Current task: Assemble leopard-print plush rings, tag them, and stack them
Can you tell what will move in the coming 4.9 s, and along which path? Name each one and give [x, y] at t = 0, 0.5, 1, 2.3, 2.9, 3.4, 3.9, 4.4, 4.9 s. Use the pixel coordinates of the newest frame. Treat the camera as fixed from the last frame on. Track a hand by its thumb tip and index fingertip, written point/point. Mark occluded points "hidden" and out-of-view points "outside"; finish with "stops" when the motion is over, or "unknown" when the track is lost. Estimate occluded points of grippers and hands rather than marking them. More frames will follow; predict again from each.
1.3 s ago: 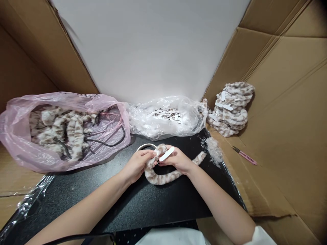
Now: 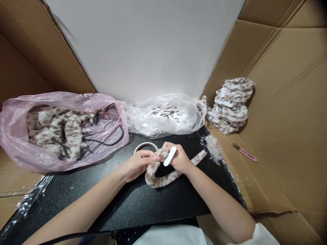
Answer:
leopard-print plush strip: [161, 182] [160, 182] [160, 172] [155, 170] [154, 163] [158, 172] [158, 173] stops
white oblong tag: [170, 156] [170, 158] [171, 144] hidden hidden hidden hidden hidden hidden
left hand: [159, 158]/[158, 161] [160, 162]/[161, 170] [161, 158]/[159, 165] [147, 145]/[152, 141] [145, 144]/[148, 139] [151, 148]/[153, 143] [152, 149]/[154, 144] [153, 150]/[155, 144] [155, 151]/[156, 146]
right hand: [155, 161]/[162, 161] [155, 166]/[163, 162] [162, 147]/[159, 152] [155, 171]/[155, 168] [151, 167]/[155, 166] [153, 161]/[153, 154] [153, 160]/[153, 157] [155, 159]/[153, 158] [156, 157]/[156, 158]

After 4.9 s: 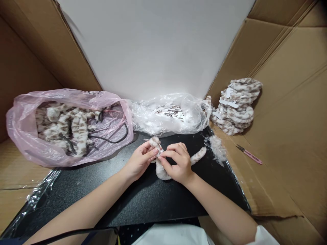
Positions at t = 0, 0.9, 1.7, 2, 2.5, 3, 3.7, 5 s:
leopard-print plush strip: [163, 174] [164, 173] [164, 153] [167, 148] [164, 157] [159, 164] [159, 164] [156, 165]
white oblong tag: hidden hidden hidden [135, 126] [147, 134] [159, 142] [159, 143] hidden
left hand: [160, 150]/[160, 145] [159, 149]/[160, 145] [136, 132]/[139, 130] [134, 129]/[140, 130] [147, 135]/[148, 140] [157, 148]/[161, 149] [159, 155]/[163, 152] [161, 157]/[164, 150]
right hand: [161, 156]/[161, 157] [161, 158]/[164, 153] [165, 156]/[164, 149] [201, 139]/[196, 140] [181, 134]/[179, 138] [163, 153]/[164, 160] [163, 153]/[160, 159] [162, 153]/[162, 156]

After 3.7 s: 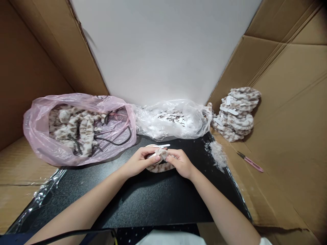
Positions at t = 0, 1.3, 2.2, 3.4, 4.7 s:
leopard-print plush strip: [160, 167] [157, 168] [164, 176] [164, 175] [167, 185]
white oblong tag: [161, 146] hidden hidden hidden [150, 182]
left hand: [161, 158]/[165, 156] [163, 160]/[166, 153] [154, 170]/[153, 175] [164, 162]/[163, 166] [164, 176]/[170, 180]
right hand: [165, 156]/[162, 162] [163, 156]/[164, 160] [167, 157]/[172, 155] [165, 155]/[164, 152] [164, 143]/[164, 146]

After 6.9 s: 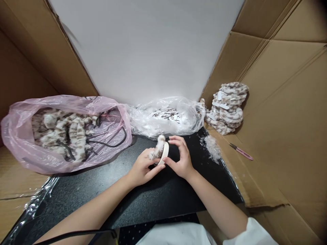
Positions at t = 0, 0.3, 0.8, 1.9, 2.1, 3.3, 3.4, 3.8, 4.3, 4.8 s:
leopard-print plush strip: [158, 148] [160, 149] [161, 148] [161, 149] [161, 150] [127, 134] [127, 132] [160, 148] stops
white tape roll: [162, 154] [159, 155] [160, 159] [158, 160] [159, 161] [168, 155] [173, 157] [171, 157] [158, 155] [159, 159]
strip of white tape: hidden hidden hidden hidden hidden hidden hidden hidden [178, 166] [170, 163]
left hand: [164, 165]/[164, 165] [162, 165]/[162, 165] [162, 165]/[155, 170] [162, 167]/[152, 172] [162, 169]/[151, 173] [135, 136]/[137, 135] [143, 142]/[142, 137] [172, 170]/[167, 170] [165, 166]/[153, 169] [163, 165]/[156, 172]
right hand: [163, 159]/[167, 145] [163, 158]/[166, 153] [163, 159]/[167, 153] [163, 158]/[170, 149] [163, 160]/[169, 150] [180, 149]/[182, 143] [181, 149]/[183, 143] [183, 150]/[186, 145] [196, 167]/[194, 160] [163, 168]/[168, 161]

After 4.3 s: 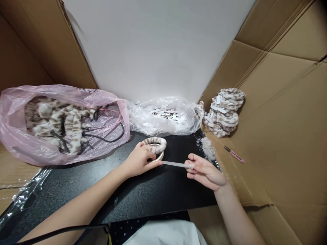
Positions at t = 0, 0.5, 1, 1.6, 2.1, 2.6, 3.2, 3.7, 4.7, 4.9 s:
leopard-print plush strip: [155, 145] [156, 147] [155, 145] [148, 146] [142, 138] [163, 149] [164, 148] [166, 146] [167, 144] [168, 151]
white tape roll: [155, 153] [156, 157] [153, 153] [147, 152] [138, 156] [135, 154] stops
strip of white tape: [175, 164] [167, 161] [162, 163] [177, 170] [194, 140] [174, 145] [174, 138] [168, 165] [164, 155] [164, 166]
left hand: [162, 163]/[149, 166] [160, 163]/[153, 169] [159, 154]/[145, 163] [154, 161]/[145, 168] [141, 146]/[142, 141] [156, 153]/[158, 135] [168, 153]/[161, 152] [168, 151]/[161, 154] [166, 151]/[164, 151] [169, 160]/[171, 162]
right hand: [192, 165]/[191, 159] [160, 165]/[165, 159] [163, 159]/[164, 162] [179, 166]/[179, 172] [197, 143]/[196, 135] [168, 151]/[182, 129] [169, 149]/[179, 132] [164, 157]/[165, 165] [172, 149]/[172, 148] [174, 146]/[169, 146]

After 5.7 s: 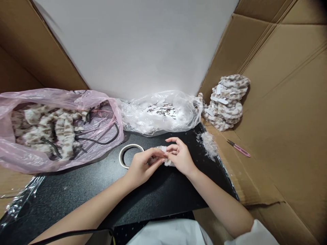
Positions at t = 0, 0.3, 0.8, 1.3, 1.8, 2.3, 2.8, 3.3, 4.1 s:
leopard-print plush strip: [165, 154] [165, 154] [165, 154] [167, 155] [164, 153] [159, 148] [158, 148] [157, 151] [163, 155]
strip of white tape: [162, 150] [162, 149] [165, 150] [164, 150] [163, 151] [160, 158] [161, 159] [161, 160] hidden
left hand: [163, 159]/[164, 157] [164, 159]/[166, 160] [161, 162]/[167, 162] [164, 160]/[165, 162] [164, 160]/[157, 158] [160, 155]/[162, 160] [161, 154]/[155, 155] [161, 158]/[159, 155] [159, 163]/[164, 165]
right hand: [161, 153]/[166, 143] [162, 152]/[167, 143] [164, 153]/[169, 145] [163, 154]/[169, 145] [161, 159]/[168, 147] [164, 159]/[160, 158] [165, 161]/[161, 161] [165, 159]/[162, 159] [164, 152]/[164, 157]

